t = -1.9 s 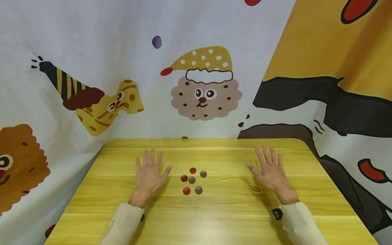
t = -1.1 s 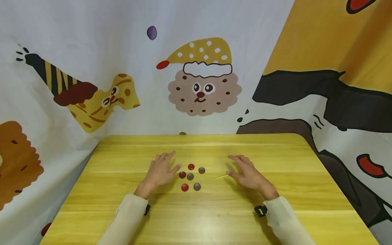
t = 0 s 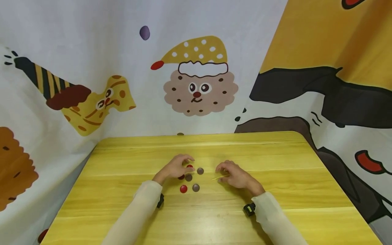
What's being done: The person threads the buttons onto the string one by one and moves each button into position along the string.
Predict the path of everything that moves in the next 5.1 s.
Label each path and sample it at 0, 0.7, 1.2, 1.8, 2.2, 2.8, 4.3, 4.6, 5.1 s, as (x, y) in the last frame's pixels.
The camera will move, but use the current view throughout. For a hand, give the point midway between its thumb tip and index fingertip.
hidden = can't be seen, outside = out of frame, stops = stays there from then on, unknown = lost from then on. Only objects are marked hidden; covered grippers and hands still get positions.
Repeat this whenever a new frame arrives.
gray-brown button: (200, 171) (200, 171) (200, 171) (200, 172) (199, 172) (199, 172) (197, 163) (197, 163) (200, 166)
yellow string: (220, 177) (220, 177) (220, 177) (218, 178) (218, 178) (217, 177) (220, 170) (217, 166) (214, 164)
left hand: (195, 166) (201, 169) (201, 171) (200, 172) (200, 173) (200, 173) (198, 163) (197, 164) (200, 166)
right hand: (218, 177) (219, 179) (220, 179) (220, 179) (220, 179) (220, 179) (219, 171) (217, 167) (214, 166)

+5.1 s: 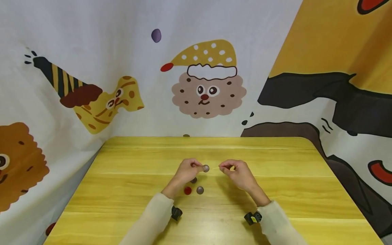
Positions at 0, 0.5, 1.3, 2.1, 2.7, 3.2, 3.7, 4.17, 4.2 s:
yellow string: (220, 167) (216, 168) (214, 169) (213, 170) (212, 171) (211, 172) (212, 174) stops
right hand: (220, 169) (217, 170) (215, 172) (215, 172) (212, 173) (209, 175) stops

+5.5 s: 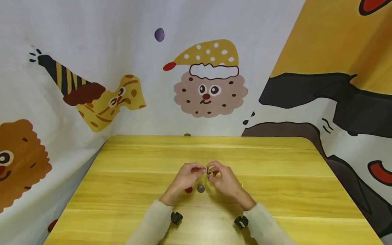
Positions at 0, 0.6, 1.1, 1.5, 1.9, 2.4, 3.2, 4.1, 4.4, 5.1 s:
gray-brown button: (208, 171) (210, 170) (212, 170) (214, 170) (217, 171) (220, 171) (226, 173) (226, 176) stops
yellow string: (211, 172) (211, 171) (210, 170) (211, 169) (212, 169) (214, 169) (219, 171) (220, 173) (221, 173) (223, 176)
left hand: (206, 171) (205, 170) (205, 169) (204, 169) (203, 168) (200, 167) stops
right hand: (208, 173) (209, 172) (212, 172) (215, 172) (217, 173) (219, 174) (228, 176) (228, 177) (232, 176) (242, 179)

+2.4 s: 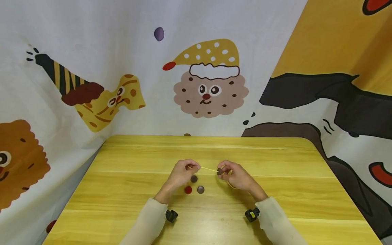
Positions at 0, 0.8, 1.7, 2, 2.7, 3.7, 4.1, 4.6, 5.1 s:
gray-brown button: (220, 171) (226, 174) (226, 177) (225, 177) (227, 179) hidden hidden hidden hidden
yellow string: (214, 170) (218, 172) (220, 174) (221, 174) (223, 177) (213, 175) (208, 172) (206, 172) (210, 177)
right hand: (219, 174) (228, 176) (228, 177) (232, 177) (242, 180) (215, 172) (208, 172) (206, 171) (208, 175)

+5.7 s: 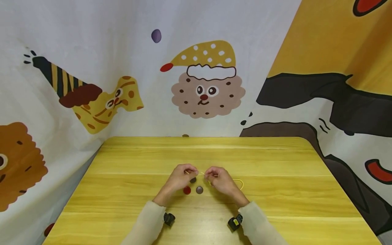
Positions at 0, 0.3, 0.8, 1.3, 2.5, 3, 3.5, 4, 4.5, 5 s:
gray-brown button: (200, 190) (200, 190) (200, 190) (200, 190) (200, 191) (199, 191) (198, 188) (197, 181) (194, 174) (194, 172)
yellow string: (211, 181) (211, 182) (211, 185) (212, 186) (211, 187) (211, 188) (210, 187) (210, 182) (208, 176) (208, 173)
left hand: (199, 173) (197, 177) (198, 185) (202, 189) (202, 192) (202, 192) (200, 188) (197, 180) (193, 174) (193, 172)

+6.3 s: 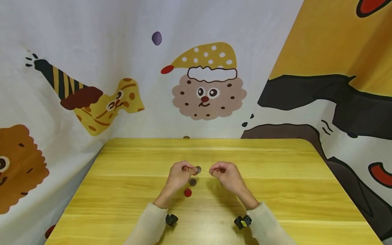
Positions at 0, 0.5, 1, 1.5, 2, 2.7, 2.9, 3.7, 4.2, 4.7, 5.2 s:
gray-brown button: (198, 169) (198, 170) (200, 170) (201, 171) (203, 172) (204, 173) stops
right hand: (211, 173) (208, 174) (208, 174) (208, 176) stops

